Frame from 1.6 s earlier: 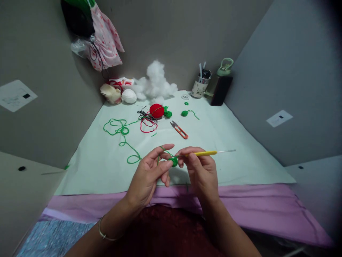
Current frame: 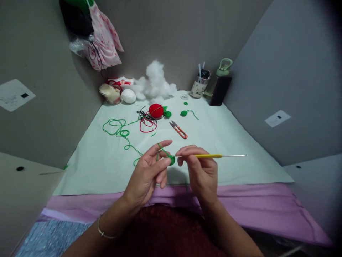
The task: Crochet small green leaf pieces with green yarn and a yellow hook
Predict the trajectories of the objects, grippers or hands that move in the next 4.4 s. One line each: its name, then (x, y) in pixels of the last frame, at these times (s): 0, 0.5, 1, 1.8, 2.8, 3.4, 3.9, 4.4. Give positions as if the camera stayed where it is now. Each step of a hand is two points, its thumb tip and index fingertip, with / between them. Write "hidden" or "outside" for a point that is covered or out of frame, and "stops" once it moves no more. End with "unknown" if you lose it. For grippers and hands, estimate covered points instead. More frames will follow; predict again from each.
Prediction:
yellow crochet hook: (208, 156) (208, 158) (211, 155) (208, 180) (204, 153) (211, 160) (212, 157) (208, 159)
right hand: (189, 155)/(182, 156) (188, 155)/(182, 156) (189, 154)/(183, 153) (182, 168)/(174, 165) (187, 154)/(181, 154) (190, 158)/(181, 158) (191, 156)/(183, 156) (188, 155)/(182, 156)

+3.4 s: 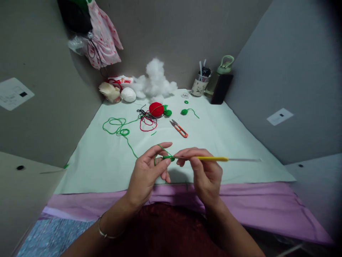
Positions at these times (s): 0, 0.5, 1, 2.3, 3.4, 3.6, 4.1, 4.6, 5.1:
yellow crochet hook: (212, 158) (212, 156) (208, 158) (213, 160) (184, 186) (210, 153) (203, 149) (202, 155) (211, 153)
right hand: (190, 157)/(181, 157) (191, 154)/(183, 155) (188, 154)/(182, 155) (192, 158)/(183, 157) (175, 165)/(170, 158) (189, 152)/(182, 151) (191, 148)/(184, 150) (185, 153)/(178, 154) (192, 153)/(184, 156)

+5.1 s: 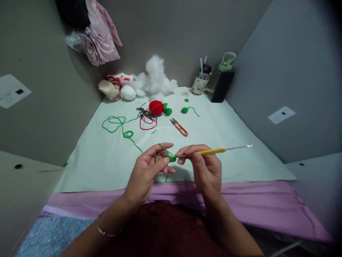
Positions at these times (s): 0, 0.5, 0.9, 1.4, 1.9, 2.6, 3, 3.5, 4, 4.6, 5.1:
yellow crochet hook: (212, 151) (200, 186) (211, 153) (210, 162) (201, 154) (208, 150) (215, 151) (215, 197) (201, 189) (184, 188) (203, 151)
left hand: (173, 157)/(173, 145) (175, 160)/(168, 139) (172, 155)/(170, 142) (171, 153)/(172, 146) (175, 157)/(172, 141) (174, 156)/(174, 145) stops
right hand: (193, 152)/(185, 154) (178, 166)/(171, 162) (190, 152)/(184, 152) (185, 156)/(179, 153) (183, 154)/(177, 153) (192, 150)/(186, 153) (196, 153)/(190, 157) (184, 173)/(177, 169) (180, 165)/(172, 161) (176, 163)/(169, 158) (184, 150)/(179, 150)

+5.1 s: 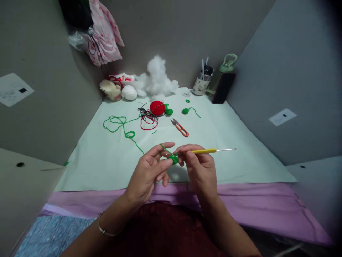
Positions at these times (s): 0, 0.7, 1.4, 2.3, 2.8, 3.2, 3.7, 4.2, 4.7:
yellow crochet hook: (204, 151) (211, 149) (213, 174) (213, 155) (214, 167) (212, 171) (202, 189) (200, 188) (208, 157)
small green crochet piece: (174, 159) (171, 159) (167, 156) (172, 157) (168, 155) (168, 153) (170, 151) (170, 157) (172, 159)
left hand: (176, 160)/(175, 145) (173, 159)/(172, 146) (170, 160)/(172, 150) (173, 156)/(171, 143) (168, 157)/(171, 146) (166, 156)/(169, 145) (167, 153)/(169, 147) (173, 151)/(171, 137) (174, 156)/(174, 143)
right hand: (185, 151)/(180, 150) (193, 151)/(186, 154) (183, 165)/(175, 165) (191, 153)/(184, 155) (185, 162)/(177, 162) (184, 161)/(176, 163) (178, 165)/(169, 162) (178, 164)/(171, 160) (187, 154)/(181, 156)

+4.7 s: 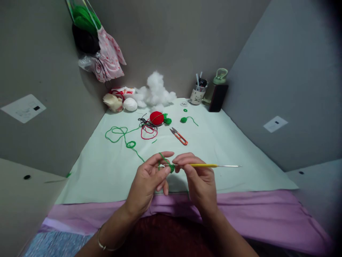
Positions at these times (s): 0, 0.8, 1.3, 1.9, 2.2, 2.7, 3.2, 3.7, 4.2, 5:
yellow crochet hook: (204, 166) (203, 170) (211, 165) (202, 164) (201, 167) (204, 155) (214, 177) (205, 185) (185, 197) (205, 157)
left hand: (173, 166)/(173, 153) (175, 167)/(172, 152) (172, 161)/(170, 148) (176, 165)/(171, 147) (177, 170)/(167, 145) (174, 166)/(171, 149) (173, 167)/(169, 151) (172, 166)/(171, 151) (173, 165)/(172, 151) (172, 165)/(172, 154)
right hand: (185, 163)/(179, 165) (181, 164)/(175, 162) (187, 163)/(180, 161) (182, 162)/(176, 161) (179, 163)/(176, 163) (191, 156)/(185, 160) (188, 170)/(180, 170) (183, 172)/(175, 169) (175, 173)/(168, 168) (189, 159)/(182, 162)

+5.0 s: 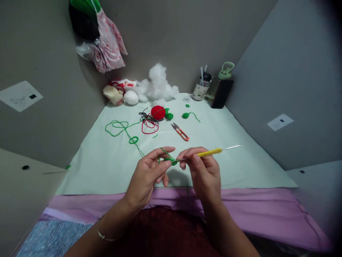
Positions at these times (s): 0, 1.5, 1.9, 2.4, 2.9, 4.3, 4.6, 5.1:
yellow crochet hook: (209, 153) (202, 160) (208, 153) (186, 192) (197, 179) (202, 184) (206, 154) (186, 187)
small green crochet piece: (173, 162) (173, 163) (173, 162) (172, 161) (169, 160) (171, 162) (167, 158) hidden
green yarn strand: (133, 140) (134, 143) (135, 142) (136, 144) (138, 144) stops
left hand: (175, 160)/(174, 149) (176, 160)/(175, 150) (174, 159)/(175, 151) (174, 160)/(173, 146) (176, 161)/(174, 148) (173, 159)/(173, 146) (170, 156)/(169, 144) (174, 158)/(174, 147)
right hand: (192, 154)/(185, 157) (183, 157)/(177, 157) (193, 153)/(185, 156) (177, 169)/(170, 163) (177, 166)/(171, 161) (180, 167)/(173, 161) (190, 152)/(184, 154) (176, 166)/(169, 160)

